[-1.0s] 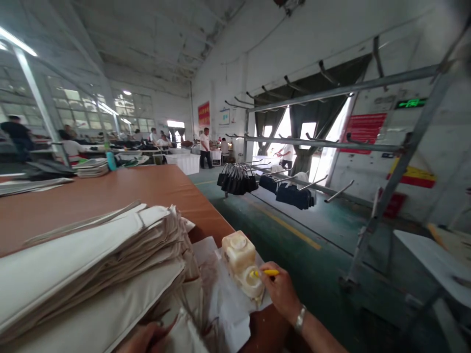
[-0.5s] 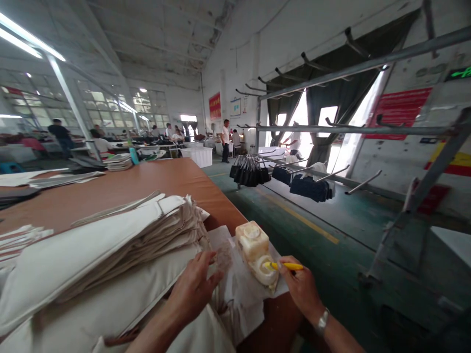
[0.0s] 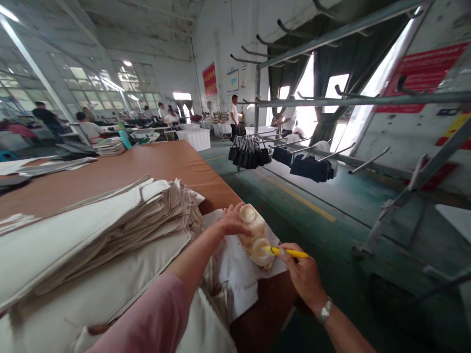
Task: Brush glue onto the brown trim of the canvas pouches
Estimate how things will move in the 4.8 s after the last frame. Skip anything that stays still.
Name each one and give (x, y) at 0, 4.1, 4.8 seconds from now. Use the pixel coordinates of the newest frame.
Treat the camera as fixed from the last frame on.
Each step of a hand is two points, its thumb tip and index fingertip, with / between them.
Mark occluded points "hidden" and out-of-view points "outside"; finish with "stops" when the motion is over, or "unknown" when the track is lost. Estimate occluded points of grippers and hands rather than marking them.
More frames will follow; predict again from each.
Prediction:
yellow glue brush: (288, 253) (263, 277) (263, 277)
plastic glue container: (254, 232) (247, 247) (248, 247)
left hand: (252, 236)/(246, 204) (131, 224)/(123, 211) (107, 217)/(111, 216)
right hand: (283, 250)/(279, 249) (264, 218)/(265, 214) (231, 237)/(233, 217)

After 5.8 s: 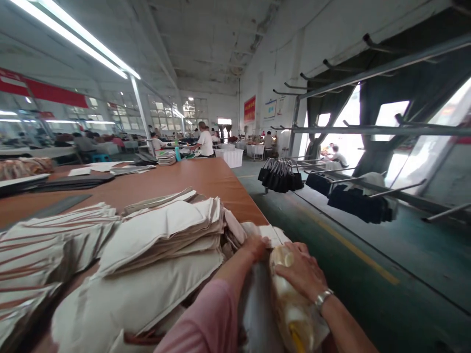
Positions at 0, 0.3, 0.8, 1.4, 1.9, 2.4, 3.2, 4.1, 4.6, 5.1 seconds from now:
yellow glue brush: (297, 339) (297, 339) (297, 339) (297, 339) (297, 339) (297, 339) (322, 342) outside outside outside
plastic glue container: (291, 289) (290, 296) (284, 293) (292, 299) (287, 304) (271, 288) (266, 321) stops
thin white plastic sheet: (260, 306) (262, 303) (266, 319) outside stops
right hand: (282, 267)/(285, 248) (285, 271)/(290, 250) (275, 265)/(283, 246) (290, 257)/(298, 243) (276, 277)/(284, 244) (264, 266)/(270, 238) outside/(303, 341) outside outside outside

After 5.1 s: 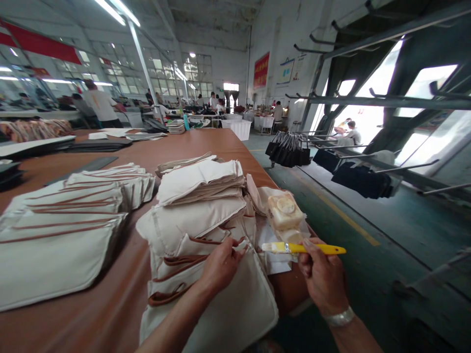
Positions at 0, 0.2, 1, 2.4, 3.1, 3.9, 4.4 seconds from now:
yellow glue brush: (303, 249) (300, 252) (314, 253) hidden (359, 283) (279, 259) (261, 262)
canvas pouch with brown trim: (227, 306) (228, 311) (217, 327) hidden (192, 321) (190, 339) (190, 343)
left hand: (241, 251)/(240, 254) (246, 256)/(244, 268) (254, 287)/(258, 289) (208, 238)/(247, 304) (214, 264)/(216, 260) (222, 279)/(219, 275) (224, 295)/(228, 295)

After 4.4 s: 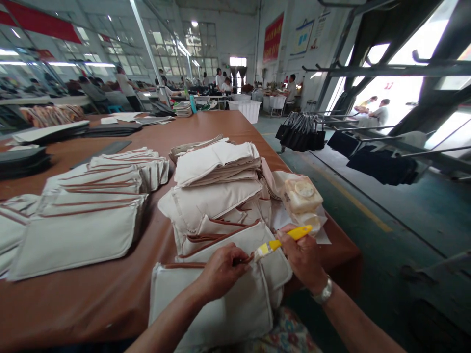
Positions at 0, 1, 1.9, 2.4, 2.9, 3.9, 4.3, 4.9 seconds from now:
yellow glue brush: (283, 240) (295, 267) hidden hidden (385, 244) (341, 242) (337, 244) (336, 236)
canvas pouch with brown trim: (217, 304) (196, 313) (200, 331) (39, 276) (103, 253) stops
canvas pouch with brown trim: (254, 242) (254, 242) (254, 242) (254, 242) (243, 268) (252, 278) (255, 286) (262, 291)
left hand: (245, 267)/(249, 268) (254, 299)/(252, 300) (223, 317)/(203, 312) (104, 215)/(105, 205) (245, 230)/(244, 231) (256, 242)/(259, 247) (264, 249)/(269, 243) (271, 260)/(274, 260)
right hand: (281, 232)/(281, 242) (293, 254)/(292, 266) unknown

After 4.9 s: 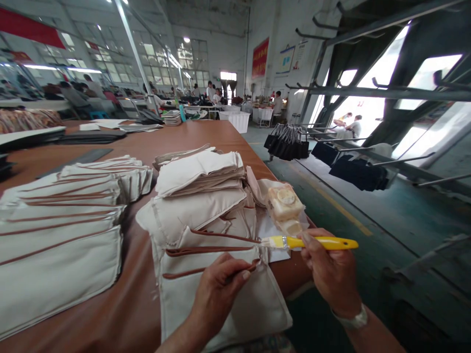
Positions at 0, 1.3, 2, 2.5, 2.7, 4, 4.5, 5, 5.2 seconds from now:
yellow glue brush: (309, 243) hidden (288, 241) (284, 227) (275, 238) hidden (327, 271) (350, 245) (316, 229)
canvas pouch with brown trim: (239, 306) outside (205, 290) (218, 305) (220, 305) outside (110, 260) stops
canvas pouch with brown trim: (210, 241) (210, 241) (210, 241) (210, 241) (210, 241) (210, 241) (219, 283) (232, 286) (235, 281)
left hand: (250, 271)/(253, 272) (200, 292)/(216, 327) (221, 236)/(220, 245) (237, 256)/(239, 258) (238, 257)/(239, 262) (13, 343)/outside (190, 249)/(192, 248) (248, 254)/(244, 257) (248, 252)/(243, 258)

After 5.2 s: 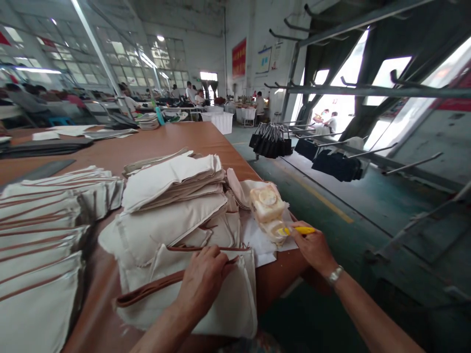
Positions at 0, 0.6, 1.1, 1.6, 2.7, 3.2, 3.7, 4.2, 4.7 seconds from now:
yellow glue brush: (297, 230) (302, 248) (306, 264) (278, 284) (363, 268) (367, 272) (282, 260) (251, 255) (271, 250)
canvas pouch with brown trim: (217, 299) (209, 301) (209, 306) (212, 310) (210, 330) outside (187, 328) (190, 351) outside
left hand: (229, 265)/(225, 271) (226, 264)/(226, 269) (229, 267)/(234, 269) (231, 274)/(235, 279) (232, 292)/(238, 299) (175, 284)/(160, 313) (207, 260)/(206, 268) (218, 283)/(223, 289) (222, 302)/(223, 305)
right hand: (292, 229)/(289, 230) (294, 247)/(286, 245) (300, 258)/(294, 260) (276, 276)/(269, 279) (364, 254)/(355, 264) (367, 256)/(363, 268) (283, 250)/(280, 257) (250, 245)/(251, 253) (269, 239)/(266, 249)

